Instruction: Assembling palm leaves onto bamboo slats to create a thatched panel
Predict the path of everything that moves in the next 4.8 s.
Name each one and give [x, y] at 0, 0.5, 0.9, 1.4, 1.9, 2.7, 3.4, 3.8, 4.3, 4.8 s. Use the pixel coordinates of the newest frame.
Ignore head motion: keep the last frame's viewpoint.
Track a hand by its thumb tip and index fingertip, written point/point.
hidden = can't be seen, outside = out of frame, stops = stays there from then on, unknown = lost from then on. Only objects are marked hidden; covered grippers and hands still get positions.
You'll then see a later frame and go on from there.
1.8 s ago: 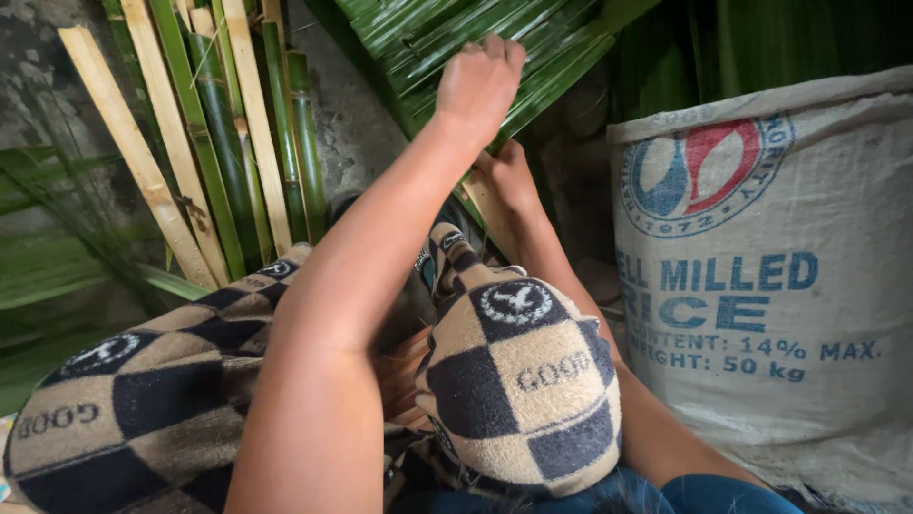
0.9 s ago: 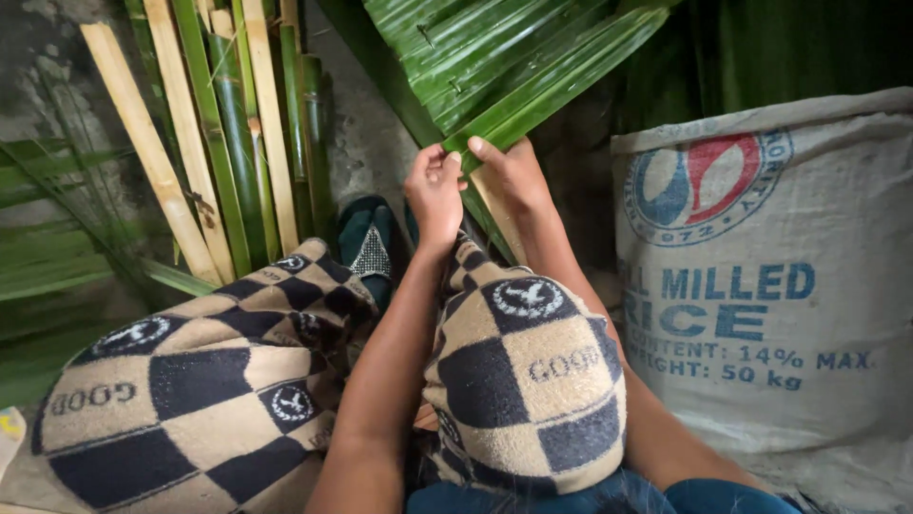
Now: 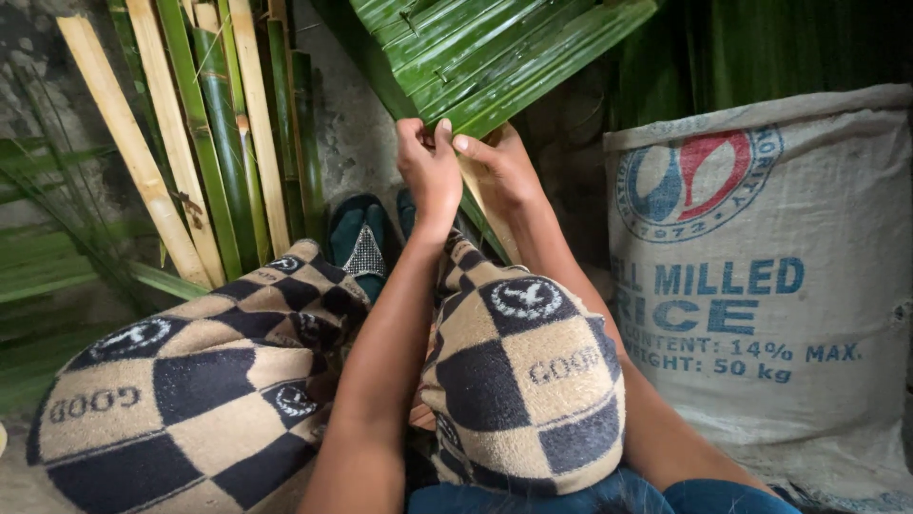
palm leaf thatch panel on a bamboo slat: [464, 46] [460, 49] [458, 44] [452, 39] [459, 26] [458, 30] [456, 36] [451, 30] [453, 36] [460, 42]
long green palm leaf: [539, 77] [528, 82] [528, 79] [527, 75] [532, 68] [526, 75] [522, 80] [514, 72] stops
thin stitching strip: hidden hidden hidden hidden hidden hidden [617, 198] [624, 159] [536, 162] [489, 135]
left hand: [444, 122]/[430, 124] [445, 118]/[429, 124] [457, 114]/[446, 124] [444, 115]/[440, 124] [448, 125]/[439, 123] [446, 125]/[442, 123] [447, 118]/[444, 114] [437, 116]/[434, 112] [436, 120]/[435, 116] [445, 111]/[443, 108]
right hand: [447, 134]/[457, 107] [451, 127]/[461, 113] [456, 125]/[465, 116] [463, 109]/[470, 108] [471, 97]/[473, 101] [510, 163]/[503, 154] [717, 297]/[681, 235] [662, 232]/[644, 214] [568, 160]/[564, 142] [489, 154]/[488, 156]

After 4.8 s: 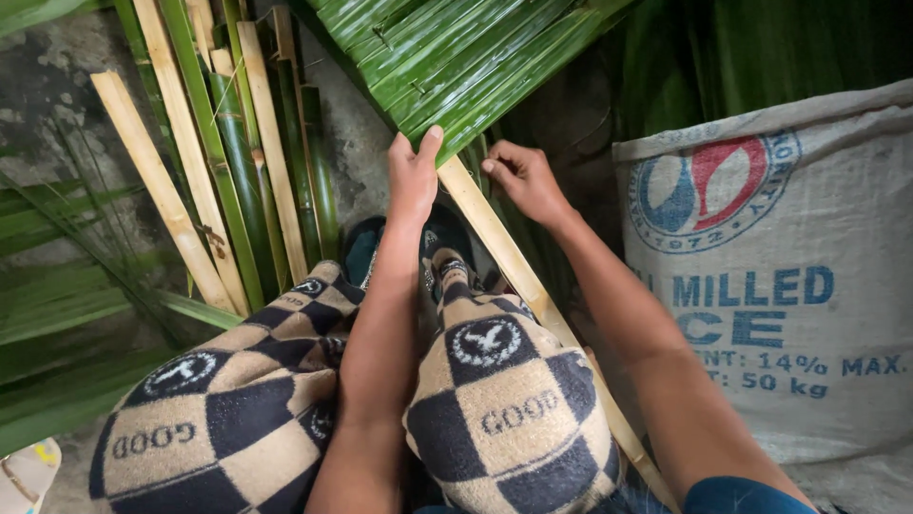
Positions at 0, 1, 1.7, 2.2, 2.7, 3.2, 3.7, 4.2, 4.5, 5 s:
right hand: [486, 167]/[485, 169] [463, 159]/[459, 162] [455, 152]/[456, 163] [453, 151]/[454, 162] [453, 152]/[453, 161] [451, 152]/[450, 162] [445, 154]/[449, 163] [453, 154]/[449, 162] [452, 150]/[448, 157] [439, 172]/[447, 166]

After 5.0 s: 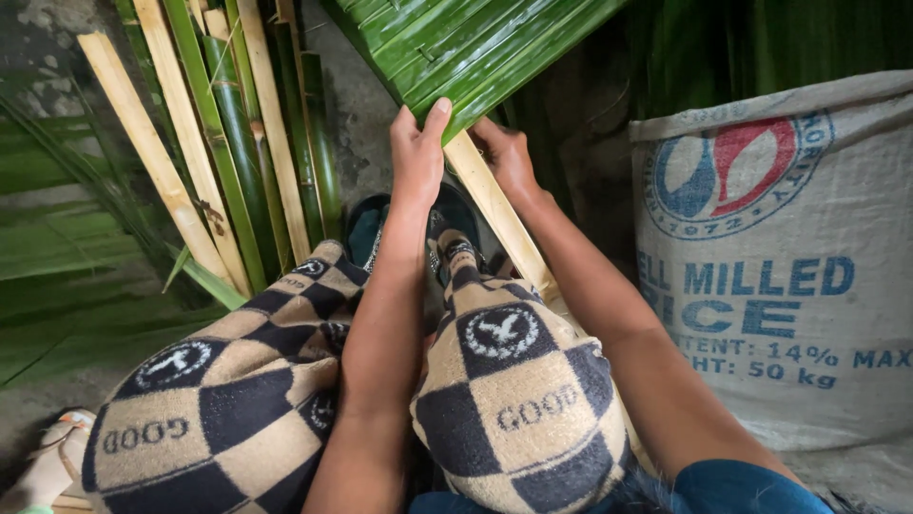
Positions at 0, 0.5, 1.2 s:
right hand: [450, 150]/[459, 144] [468, 138]/[467, 143] [477, 130]/[472, 136]

